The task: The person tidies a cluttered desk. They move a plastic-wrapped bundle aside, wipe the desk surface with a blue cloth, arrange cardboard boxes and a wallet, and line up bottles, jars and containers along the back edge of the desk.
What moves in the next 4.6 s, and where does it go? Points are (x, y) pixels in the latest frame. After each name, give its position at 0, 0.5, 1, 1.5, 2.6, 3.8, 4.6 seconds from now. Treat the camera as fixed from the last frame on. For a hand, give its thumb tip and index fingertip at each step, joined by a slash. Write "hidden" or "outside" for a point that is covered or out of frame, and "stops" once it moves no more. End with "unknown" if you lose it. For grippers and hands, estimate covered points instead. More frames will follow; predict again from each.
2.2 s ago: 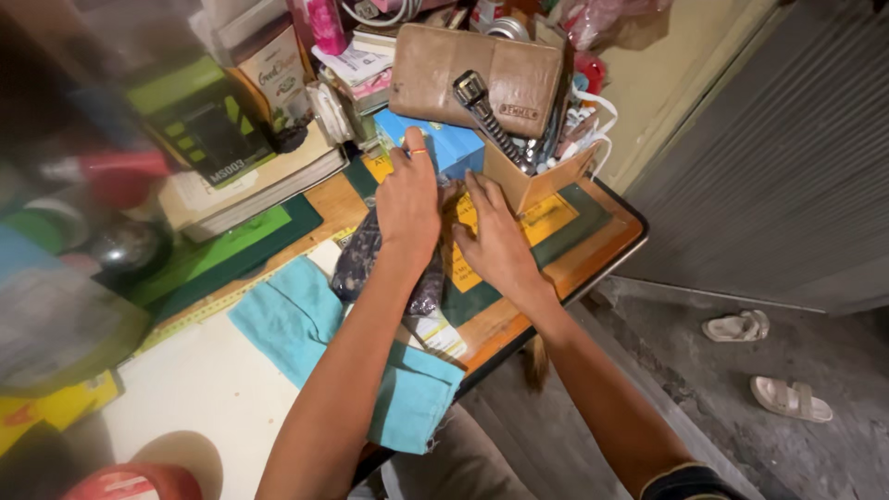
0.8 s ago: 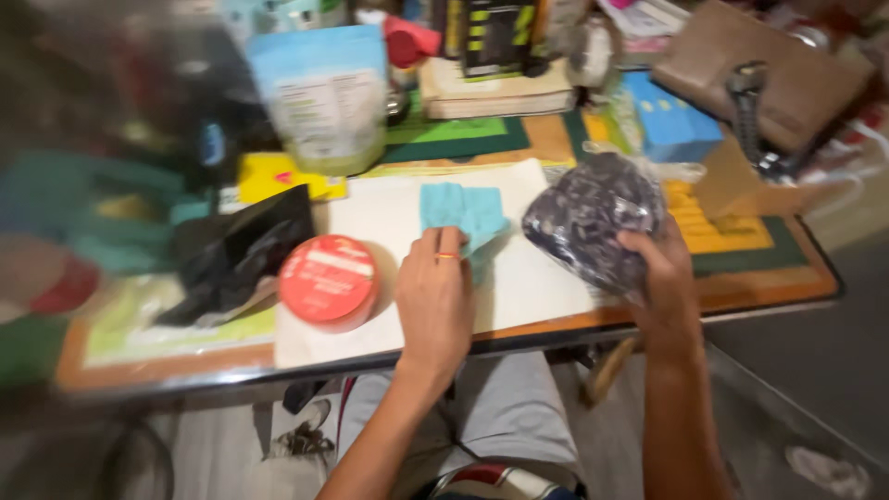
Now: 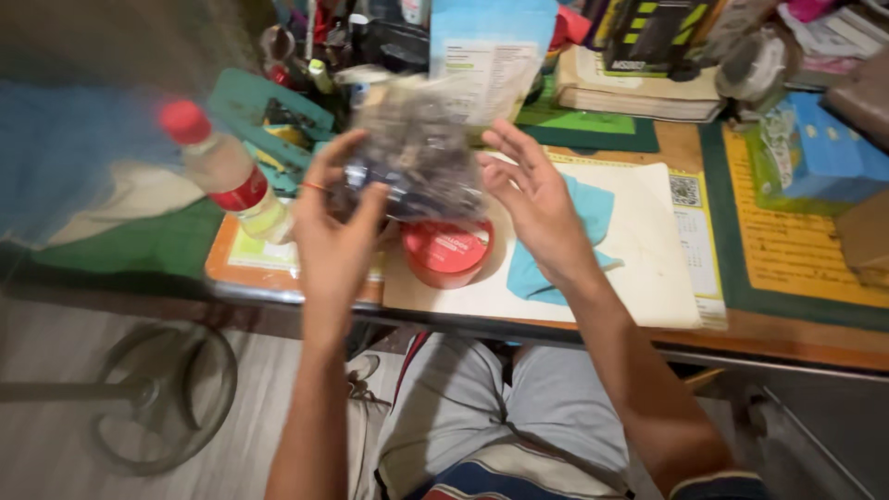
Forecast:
clear plastic bag of dark dried pieces: (414, 156) (383, 154) (391, 168) stops
brown leather wallet: (861, 94) (861, 94) (861, 94) outside (823, 197) (790, 166) (772, 188)
left hand: (382, 194)/(361, 140) (377, 188)/(372, 142) (752, 352)/(782, 319) (699, 322)/(720, 299) (686, 322)/(711, 294) (671, 329)/(690, 308) (725, 323)/(740, 293)
right hand: (490, 178)/(493, 130) (718, 286)/(727, 262) outside outside (811, 240)/(866, 230) (783, 192)/(826, 168) (885, 335)/(884, 318)

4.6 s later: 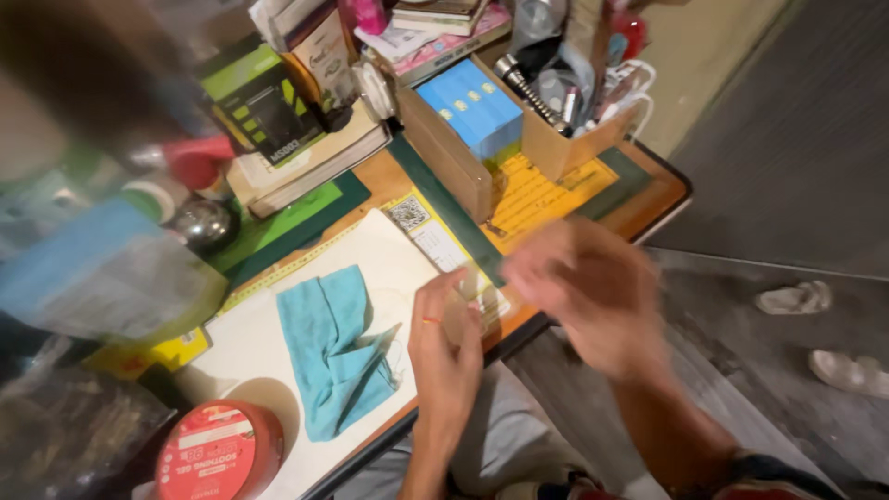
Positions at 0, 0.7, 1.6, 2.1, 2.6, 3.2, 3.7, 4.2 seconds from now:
light blue cloth: (336, 350) (336, 350) (354, 297) (330, 283) stops
round red gel jar: (219, 453) (219, 453) (219, 453) (213, 430) (303, 375) (351, 341) (286, 362) (295, 359)
left hand: (471, 304)/(461, 274) (477, 304)/(474, 276) (323, 393)/(270, 371) (271, 431)/(196, 423) (353, 402)/(290, 371) (396, 369)/(351, 331) (342, 377)/(286, 355) (345, 381)/(286, 354)
right hand: (526, 271)/(523, 252) (614, 327)/(598, 306) (363, 337)/(325, 305) (351, 353)/(341, 317) (428, 331)/(413, 311) (611, 165)/(618, 131) (594, 131)/(596, 125) (568, 183)/(571, 175)

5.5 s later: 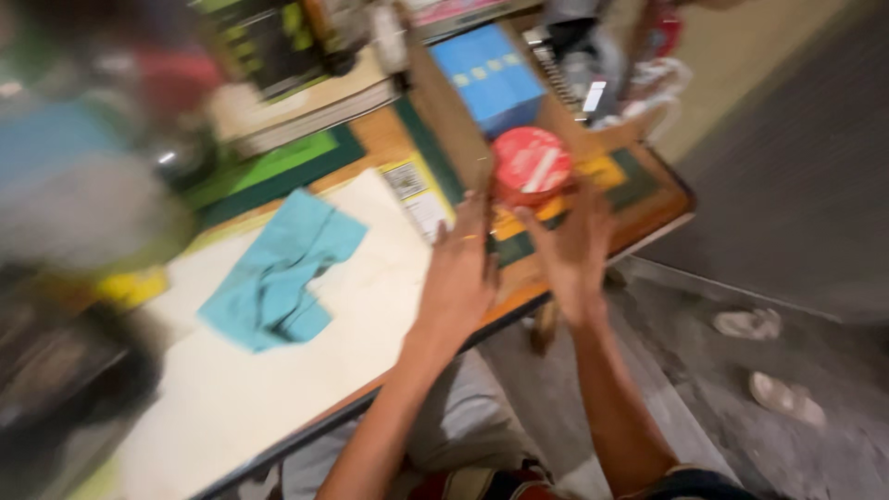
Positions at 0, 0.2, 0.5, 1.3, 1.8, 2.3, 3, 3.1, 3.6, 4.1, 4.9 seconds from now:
clear plastic bag of dark dried pieces: (56, 361) (56, 361) (56, 361) (56, 361) (56, 361) (56, 361) (56, 361) (56, 361) (56, 361) (34, 351) (367, 180)
blue and white stand-up pouch: (83, 194) (83, 194) (83, 194) (93, 185) (471, 216) (678, 137) (650, 103) stops
left hand: (490, 262)/(476, 196) (483, 264)/(473, 200) (467, 268)/(453, 211) (165, 427)/(149, 399) (452, 302)/(432, 270) (594, 192)/(604, 171) (565, 276)/(552, 225) (548, 341)/(507, 266) (287, 417)/(233, 364) (117, 471)/(51, 465) (306, 261)/(241, 207)
right hand: (517, 212)/(570, 173) (515, 209)/(565, 165) (508, 228)/(550, 182) (162, 176)/(170, 158) (529, 212)/(534, 199) (627, 206)/(703, 136) (649, 161)/(678, 127) (582, 195)/(581, 152) (225, 382)/(177, 389) (83, 340)/(115, 308) (426, 164)/(431, 138)

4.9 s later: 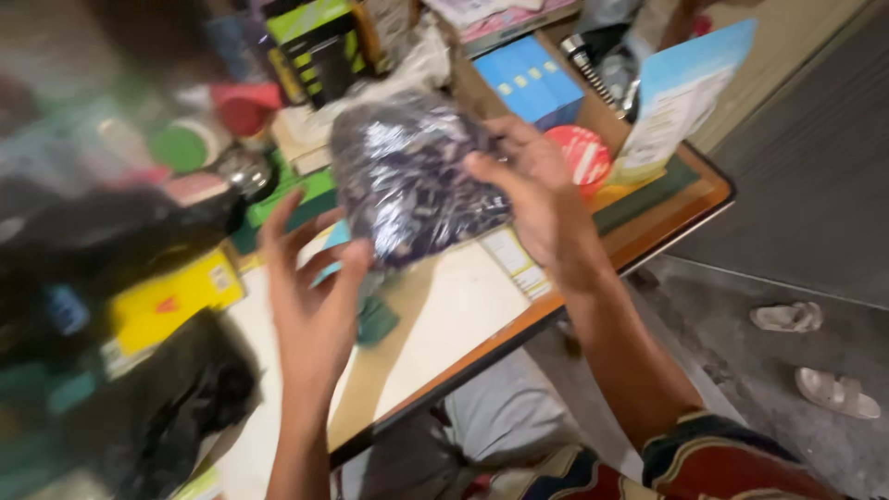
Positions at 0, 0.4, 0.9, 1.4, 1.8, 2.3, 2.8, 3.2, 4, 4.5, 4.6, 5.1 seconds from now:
clear plastic bag of dark dried pieces: (417, 174) (537, 29) (553, 46) (530, 51) (512, 54) stops
black plastic wrapper with white label: (167, 410) (167, 410) (167, 410) (167, 410) (168, 357) (204, 364) (254, 425) (557, 412) hidden hidden hidden hidden
left hand: (362, 251)/(297, 202) (508, 41)/outside (495, 44)/outside (110, 453)/(67, 441) (151, 468)/(75, 449) (185, 412)/(164, 417) (199, 456)/(194, 449) (543, 386)/(558, 364) (444, 373)/(432, 364) (405, 341)/(390, 328) (404, 339)/(389, 326) (397, 341)/(380, 325)
right hand: (471, 158)/(473, 134) (548, 109)/(576, 57) (540, 149)/(552, 116) (236, 399)/(195, 351) (184, 377)/(166, 356) (241, 403)/(214, 381) (294, 440)/(259, 382) (578, 419)/(553, 365) (452, 297)/(443, 295) (439, 307)/(432, 303) (439, 307)/(432, 303) (447, 305)/(440, 301)

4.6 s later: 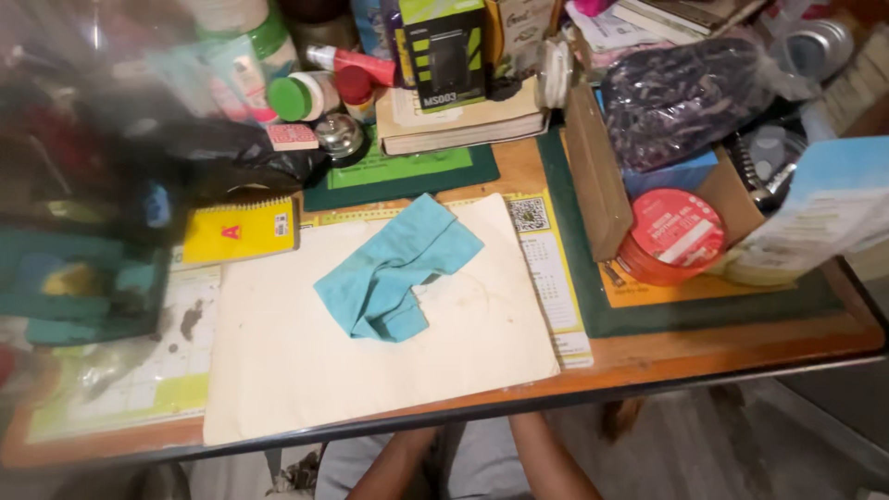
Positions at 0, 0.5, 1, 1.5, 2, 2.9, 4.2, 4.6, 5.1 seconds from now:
light blue cloth: (397, 268) (397, 268) (397, 268) (397, 268) (360, 286) (561, 401) (220, 318) (202, 333) (190, 346)
small yellow spiral notebook: (240, 231) (240, 231) (240, 231) (240, 231) (240, 231) (240, 231) (223, 224) (289, 238) (367, 304)
left hand: (456, 359)/(446, 340) (449, 357)/(438, 336) (461, 389)/(453, 360) (275, 443)/(259, 365) (311, 311)/(264, 242) (557, 464)/(561, 432) (238, 327)/(231, 305) (231, 331)/(204, 299) (346, 267)/(317, 234)
right hand: (502, 337)/(496, 330) (510, 339)/(504, 330) (533, 334)/(535, 323) (389, 410)/(395, 330) (339, 236)/(344, 251) (342, 124)/(328, 124) (235, 225)/(236, 189) (291, 234)/(300, 217) (384, 307)/(386, 283)

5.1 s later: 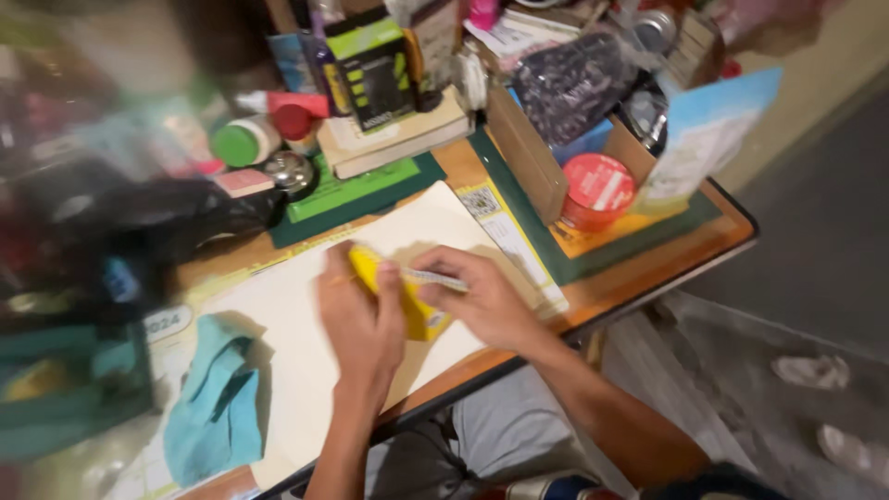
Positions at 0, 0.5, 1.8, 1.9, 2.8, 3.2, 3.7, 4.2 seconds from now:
small yellow spiral notebook: (403, 294) (491, 290) (498, 265) (494, 267) (433, 175) (409, 171) stops
small carton stuffed with papers: (431, 49) (431, 49) (431, 49) (431, 49) (431, 49) (448, 36) (442, 38) (460, 41)
left hand: (385, 261)/(351, 240) (509, 257)/(481, 245) (505, 208)/(493, 222) (501, 211)/(490, 226) (419, 176)/(412, 168) (396, 173)/(387, 163) stops
right hand: (418, 293)/(414, 274) (499, 300)/(498, 273) (506, 280)/(503, 266) (501, 280)/(500, 267) (460, 192)/(463, 161) (459, 40)/(451, 23) (438, 39)/(442, 14) (473, 19)/(481, 5)

